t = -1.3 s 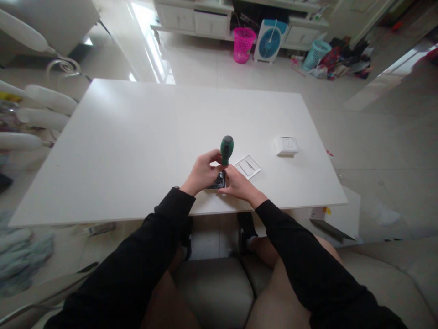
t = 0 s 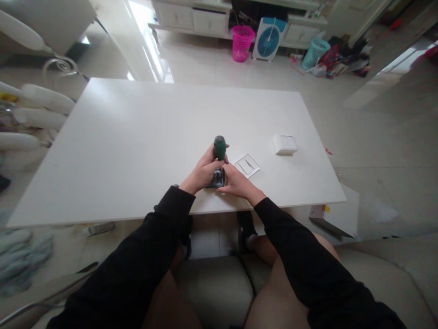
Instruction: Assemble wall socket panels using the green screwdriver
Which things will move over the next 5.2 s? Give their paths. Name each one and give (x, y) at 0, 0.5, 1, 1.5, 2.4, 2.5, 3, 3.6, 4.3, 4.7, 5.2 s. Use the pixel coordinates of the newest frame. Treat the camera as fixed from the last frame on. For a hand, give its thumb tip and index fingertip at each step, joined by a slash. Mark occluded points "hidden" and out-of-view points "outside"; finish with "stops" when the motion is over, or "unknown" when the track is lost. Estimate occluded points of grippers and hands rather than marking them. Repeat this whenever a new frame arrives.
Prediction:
left hand: (227, 161)/(228, 149) (217, 142)/(231, 144) (214, 136)/(230, 147) (218, 138)/(229, 145) (217, 137)/(224, 148) (221, 140)/(223, 152) (220, 139)/(224, 153) (219, 136)/(226, 156) (211, 133)/(223, 149) (207, 129)/(222, 152) (211, 134)/(219, 153)

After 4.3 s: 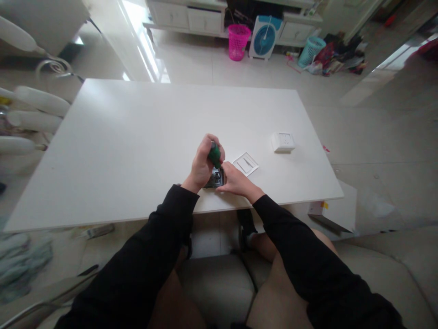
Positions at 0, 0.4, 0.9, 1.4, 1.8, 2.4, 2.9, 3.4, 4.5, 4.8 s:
green-handled screwdriver: (216, 156) (215, 153) (213, 154) (208, 152) (206, 151) (210, 152) (212, 153) (217, 156) stops
left hand: (209, 131)/(221, 148) (205, 127)/(221, 151) (209, 133)/(218, 152) (198, 124)/(211, 144) (190, 121)/(207, 141) (201, 125)/(211, 143) (206, 126)/(214, 145) (215, 134)/(221, 148) (213, 133)/(218, 151) (212, 134)/(218, 153)

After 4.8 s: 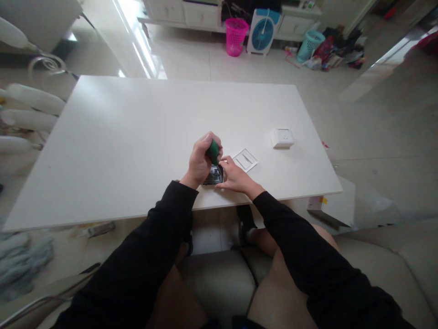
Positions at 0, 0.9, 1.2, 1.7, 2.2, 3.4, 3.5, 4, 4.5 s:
green-handled screwdriver: (214, 153) (219, 155) (220, 151) (222, 150) (217, 153) stops
left hand: (210, 129)/(216, 148) (223, 136)/(224, 150) (218, 133)/(232, 142) (219, 134)/(229, 141) (214, 129)/(227, 145) (217, 129)/(227, 148) (210, 128)/(228, 143) stops

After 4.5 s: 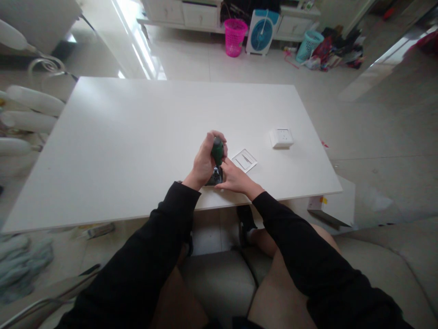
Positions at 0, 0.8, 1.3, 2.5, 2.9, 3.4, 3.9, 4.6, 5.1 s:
left hand: (210, 129)/(224, 143) (213, 129)/(228, 143) (215, 129)/(227, 146) (224, 135)/(224, 147) (221, 133)/(222, 145) (221, 132)/(230, 153) (223, 133)/(232, 155) (229, 140)/(226, 165) (237, 142)/(228, 159)

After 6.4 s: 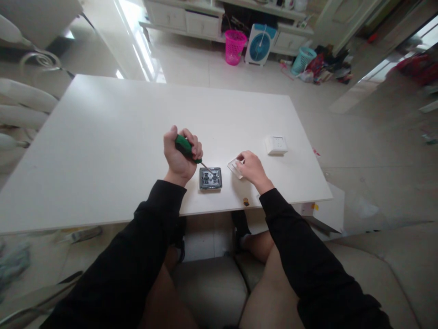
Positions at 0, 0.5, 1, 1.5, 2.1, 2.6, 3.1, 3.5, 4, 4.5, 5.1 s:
green-handled screwdriver: (188, 150) (184, 151) (185, 150) (187, 151) (188, 151) (189, 153) (187, 152) (181, 148) (172, 148) stops
small metal screw: (242, 165) (242, 165) (239, 163) (240, 164) (240, 165) (240, 163) (238, 161) (216, 168) (209, 165) (208, 165) (212, 171)
left hand: (178, 115)/(195, 144) (174, 113)/(193, 141) (175, 115)/(191, 143) (170, 114)/(187, 144) (173, 116)/(189, 145) (173, 116)/(189, 145) (172, 114)/(188, 144) (159, 110)/(180, 141) (138, 113)/(170, 144) (133, 112)/(169, 143) (134, 110)/(168, 142)
right hand: (236, 165)/(234, 162) (248, 166)/(244, 167) (246, 166)/(243, 168) (245, 166)/(243, 167) (245, 167)/(243, 166) (245, 164)/(243, 165) (243, 162)/(241, 163) (222, 164)/(219, 161) (214, 165)/(223, 165) (214, 165)/(222, 164) (218, 163)/(222, 165)

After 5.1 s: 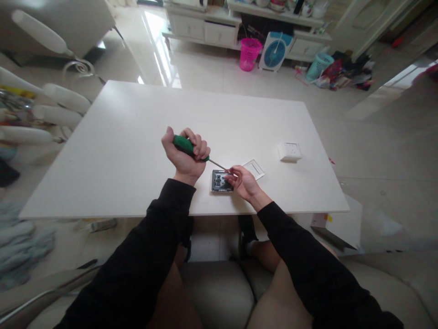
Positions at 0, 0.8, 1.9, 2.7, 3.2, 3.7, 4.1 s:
green-handled screwdriver: (192, 150) (191, 149) (200, 153) (204, 154) (210, 157) (215, 161) (218, 164)
small metal screw: (231, 174) (219, 173) (220, 173) (220, 173) (221, 173) hidden hidden
left hand: (162, 114)/(190, 145) (167, 110)/(192, 144) (181, 116)/(203, 149) (185, 118)/(206, 150) (198, 123)/(211, 154) (216, 137)/(219, 162) (222, 148)/(226, 166)
right hand: (231, 166)/(234, 168) (224, 189)/(224, 168) stops

